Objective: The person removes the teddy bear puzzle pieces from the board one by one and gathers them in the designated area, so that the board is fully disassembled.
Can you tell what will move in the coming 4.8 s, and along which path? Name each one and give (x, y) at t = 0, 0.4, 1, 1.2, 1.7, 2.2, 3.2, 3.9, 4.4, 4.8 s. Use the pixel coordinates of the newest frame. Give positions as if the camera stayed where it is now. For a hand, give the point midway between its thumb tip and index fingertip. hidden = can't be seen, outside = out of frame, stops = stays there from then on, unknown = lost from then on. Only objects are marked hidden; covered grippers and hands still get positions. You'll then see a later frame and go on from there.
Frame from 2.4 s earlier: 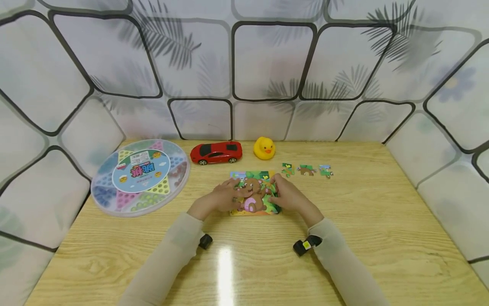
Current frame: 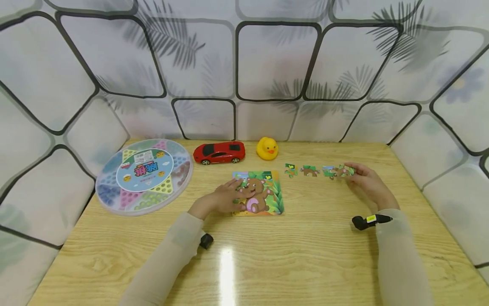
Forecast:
right hand: (345, 169) (349, 166) (350, 165) (349, 165) (350, 165) (327, 168) (265, 185) (258, 189) stops

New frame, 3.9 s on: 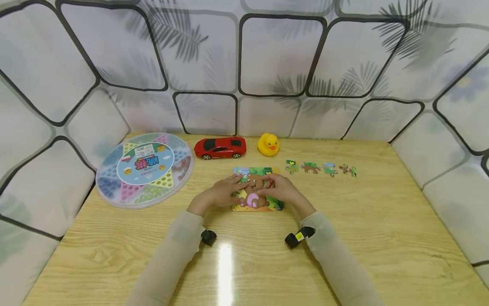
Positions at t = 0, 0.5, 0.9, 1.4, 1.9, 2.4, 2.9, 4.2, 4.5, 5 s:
brown puzzle piece with bear chest: (258, 187) (258, 187) (258, 187) (258, 187) (258, 187) (257, 186) (257, 183) (260, 186) (268, 185) (293, 184)
right hand: (259, 186) (259, 187) (259, 188) (258, 188) (259, 187) (258, 187) (258, 186) (265, 182) (273, 180) (297, 180)

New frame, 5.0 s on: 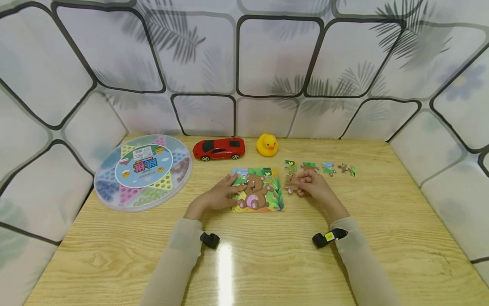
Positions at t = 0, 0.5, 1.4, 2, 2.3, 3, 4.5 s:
right hand: (297, 180) (303, 181) (302, 181) (297, 178) (287, 177) (253, 185) (247, 188)

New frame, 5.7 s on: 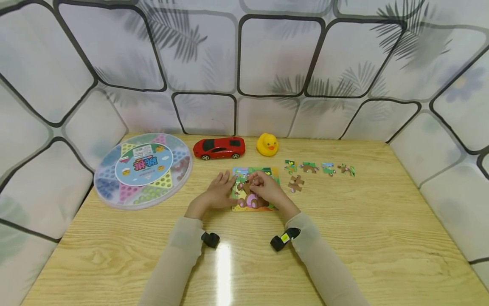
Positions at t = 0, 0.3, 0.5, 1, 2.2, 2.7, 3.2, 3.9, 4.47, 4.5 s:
puzzle piece with bear arm and pale green patch: (242, 186) (243, 186) (242, 186) (245, 186) (302, 181) (315, 182) stops
right hand: (249, 183) (249, 184) (249, 183) (249, 182) (310, 176) (321, 177) (322, 179) (323, 178) (318, 178) (317, 179)

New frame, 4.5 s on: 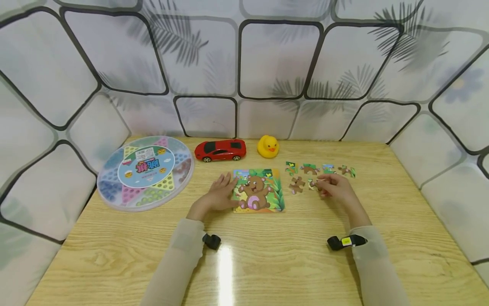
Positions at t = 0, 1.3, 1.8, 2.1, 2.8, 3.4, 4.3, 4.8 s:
green leafy corner puzzle piece: (276, 202) (275, 201) (275, 200) (275, 200) (274, 201) (275, 199) (314, 187) (332, 186)
right hand: (317, 180) (274, 198) (275, 199) (275, 201) (275, 200) (277, 197) (319, 183) (337, 182)

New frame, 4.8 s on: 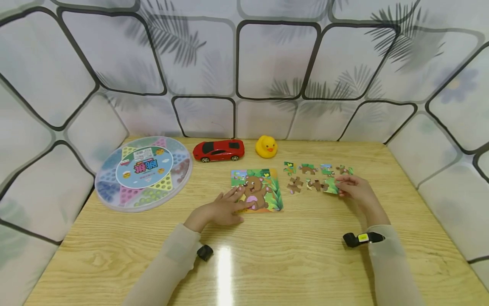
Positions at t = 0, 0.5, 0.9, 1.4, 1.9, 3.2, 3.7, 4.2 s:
right hand: (334, 182) (338, 184) (339, 184) (337, 181) (312, 183) (260, 200) stops

